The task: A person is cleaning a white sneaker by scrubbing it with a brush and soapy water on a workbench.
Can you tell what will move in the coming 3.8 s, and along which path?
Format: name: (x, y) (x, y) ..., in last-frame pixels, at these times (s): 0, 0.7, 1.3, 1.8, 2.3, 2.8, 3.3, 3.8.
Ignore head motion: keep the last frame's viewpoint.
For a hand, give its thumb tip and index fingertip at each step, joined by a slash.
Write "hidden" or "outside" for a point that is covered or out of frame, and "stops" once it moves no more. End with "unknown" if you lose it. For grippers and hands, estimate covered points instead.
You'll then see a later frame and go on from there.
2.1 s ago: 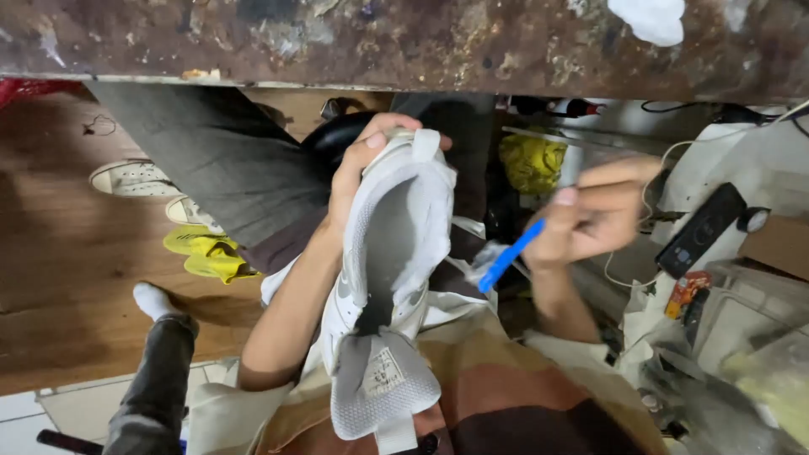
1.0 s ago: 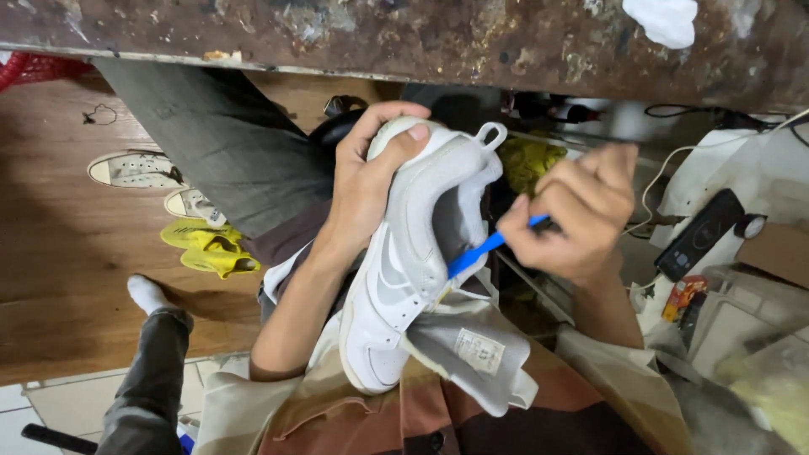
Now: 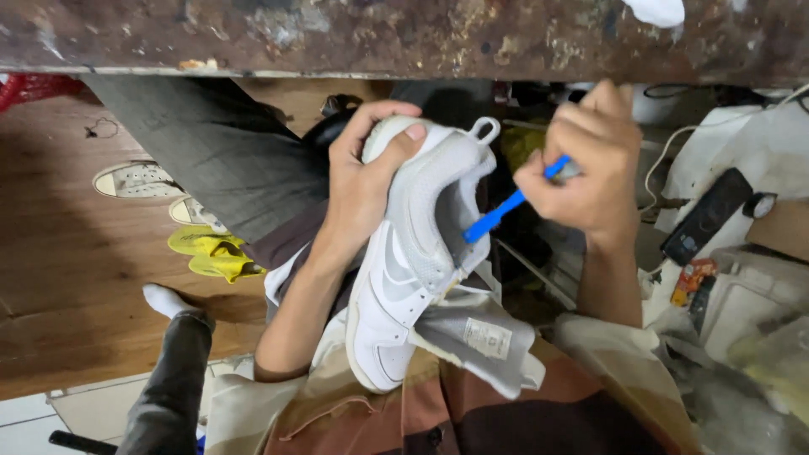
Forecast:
small blue brush: (513, 201) (516, 206) (518, 217) (521, 213) (523, 208) (504, 249) (511, 238) (518, 205)
left hand: (418, 132)/(418, 119) (426, 130)/(425, 117) (430, 129)/(433, 116) (433, 130)/(438, 117) (430, 130)/(435, 117) (429, 134)/(434, 121) (431, 130)/(437, 120) (431, 131)/(431, 123)
right hand: (533, 168)/(549, 190) (539, 167)/(550, 186) (541, 175)/(547, 192) (547, 165)/(563, 183) (551, 166)/(571, 178) (536, 181)/(547, 205) (541, 180)/(561, 200) (552, 171)/(571, 199)

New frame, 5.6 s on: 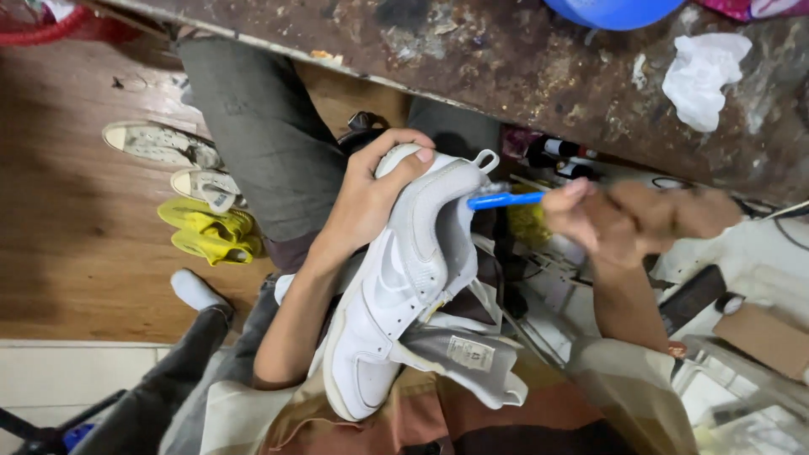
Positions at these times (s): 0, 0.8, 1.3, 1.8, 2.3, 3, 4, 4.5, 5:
white and gray sneaker: (404, 278) (378, 284) (394, 275) (425, 261) (422, 247) (431, 253) (376, 270) (399, 267) (396, 265)
small blue brush: (523, 198) (499, 239) (533, 241) (527, 245) (538, 243) (502, 259) (586, 244) (549, 216) (504, 205)
left hand: (428, 155)/(433, 155) (384, 165)/(429, 154) (418, 168)/(459, 162) (466, 160)/(483, 153) (436, 151)/(439, 125) (447, 154)/(444, 127) (372, 146)/(410, 135) (404, 144)/(423, 136) (385, 143)/(400, 135)
right hand: (546, 214)/(554, 214) (540, 195)/(534, 202) (589, 156)/(567, 205) (584, 190)/(595, 225) (574, 187)/(577, 226) (563, 200)/(574, 240) (607, 234)/(597, 203) (603, 177)/(606, 204) (534, 200)/(551, 194)

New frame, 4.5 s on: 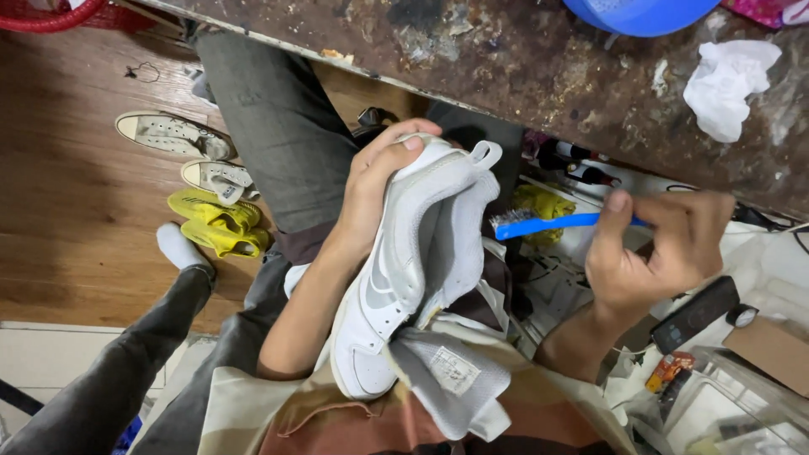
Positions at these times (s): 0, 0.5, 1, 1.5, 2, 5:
white and gray sneaker: (408, 268) (406, 265) (400, 273) (415, 268) (432, 268) (487, 337)
small blue brush: (565, 221) (519, 208) (502, 232) (532, 220) (539, 210) (573, 308)
left hand: (418, 143)/(438, 135) (399, 140)/(414, 133) (418, 148)/(438, 143) (435, 150)/(444, 143) (460, 150)/(455, 134) (437, 328)/(428, 262)
right hand: (625, 184)/(625, 212) (550, 205)/(569, 199) (563, 186)/(581, 218) (588, 188)/(597, 220) (589, 185)/(586, 222) (613, 252)/(639, 247)

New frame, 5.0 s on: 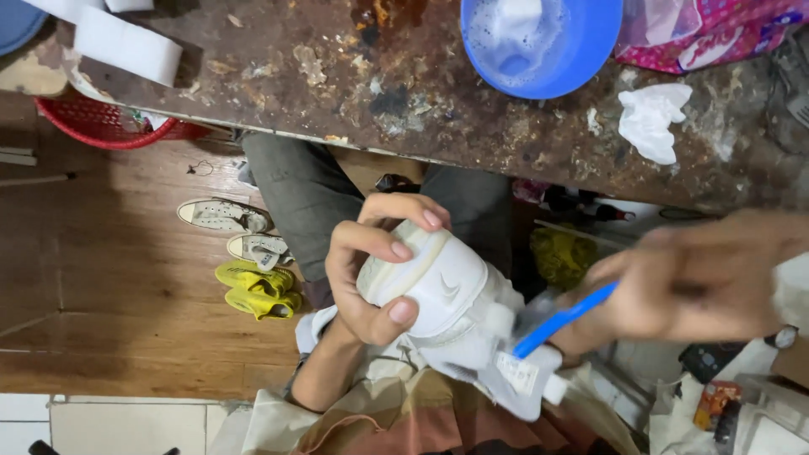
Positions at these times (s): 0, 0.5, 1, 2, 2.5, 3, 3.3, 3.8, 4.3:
white and gray sneaker: (449, 307) (458, 310) (454, 300) (347, 246) (335, 256) (338, 268) (356, 269) (358, 268) (342, 257)
small blue brush: (565, 317) (539, 333) (528, 291) (561, 42) (613, 46) (645, 26) (661, 16) (661, 9) (660, 2)
left hand: (408, 300)/(402, 257) (419, 291)/(411, 251) (407, 283)/(406, 241) (274, 220)/(277, 187) (259, 222)/(267, 190) (261, 216)/(272, 184) (280, 202)/(292, 174) (281, 190)/(294, 166) (266, 176)/(281, 150)
right hand: (591, 263)/(610, 255) (546, 305)/(586, 299) (628, 198)/(606, 249) (578, 45)/(596, 45) (649, 34)/(660, 50) unknown

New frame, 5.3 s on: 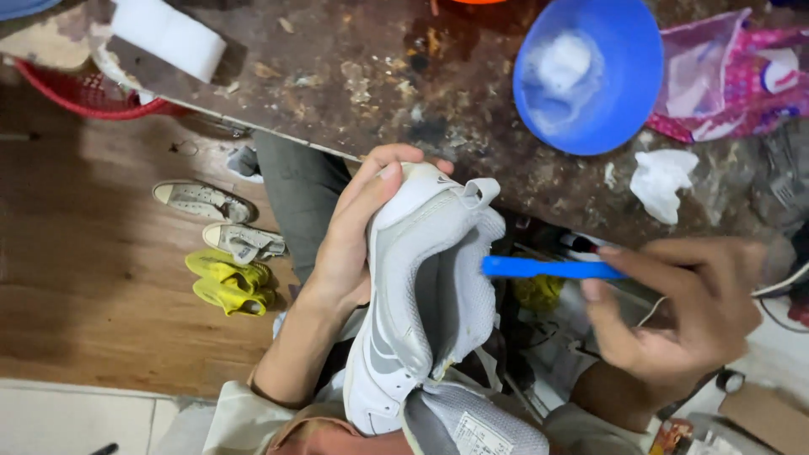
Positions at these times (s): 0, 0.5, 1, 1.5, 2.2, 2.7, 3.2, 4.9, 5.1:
white and gray sneaker: (417, 303) (389, 329) (333, 333) (340, 264) (374, 161) (378, 204) (346, 266) (389, 261) (386, 271)
small blue brush: (556, 268) (514, 296) (486, 291) (511, 199) (578, 151) (558, 152) hidden (494, 215) (497, 210)
left hand: (398, 171)/(417, 163) (407, 189)/(430, 194) (356, 188)/(376, 188) (371, 91)/(394, 98) (393, 16)/(417, 28) (392, 27)/(419, 39) (318, 97)/(370, 78) (353, 109)/(372, 103) (351, 120)/(372, 115)
right hand: (585, 266)/(611, 249) (590, 278)/(618, 304) (604, 296)/(645, 326) (633, 191)/(633, 195) (689, 156)/(729, 152) (640, 158)/(696, 101) unknown

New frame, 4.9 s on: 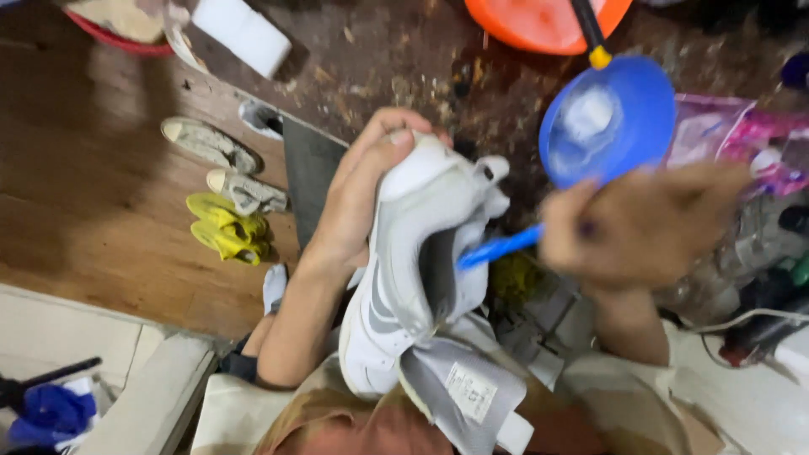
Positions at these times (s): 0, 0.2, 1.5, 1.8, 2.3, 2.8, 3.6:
white and gray sneaker: (417, 272) (412, 278) (423, 308) (424, 293) (408, 290) (406, 281) (403, 268)
small blue brush: (508, 244) (512, 242) (493, 304) (492, 299) (544, 267) (496, 306) (507, 256)
left hand: (411, 138)/(426, 132) (406, 147)/(423, 141) (405, 182)/(416, 171) (412, 172)/(422, 162) (389, 171)/(414, 162) (389, 170)/(412, 157) (388, 159)/(399, 148)
right hand: (612, 175)/(621, 229) (629, 186)/(603, 217) (550, 235)/(559, 264) (546, 228)/(557, 261) (606, 184)/(618, 239) (554, 231)/(578, 277) (521, 247)/(537, 272)

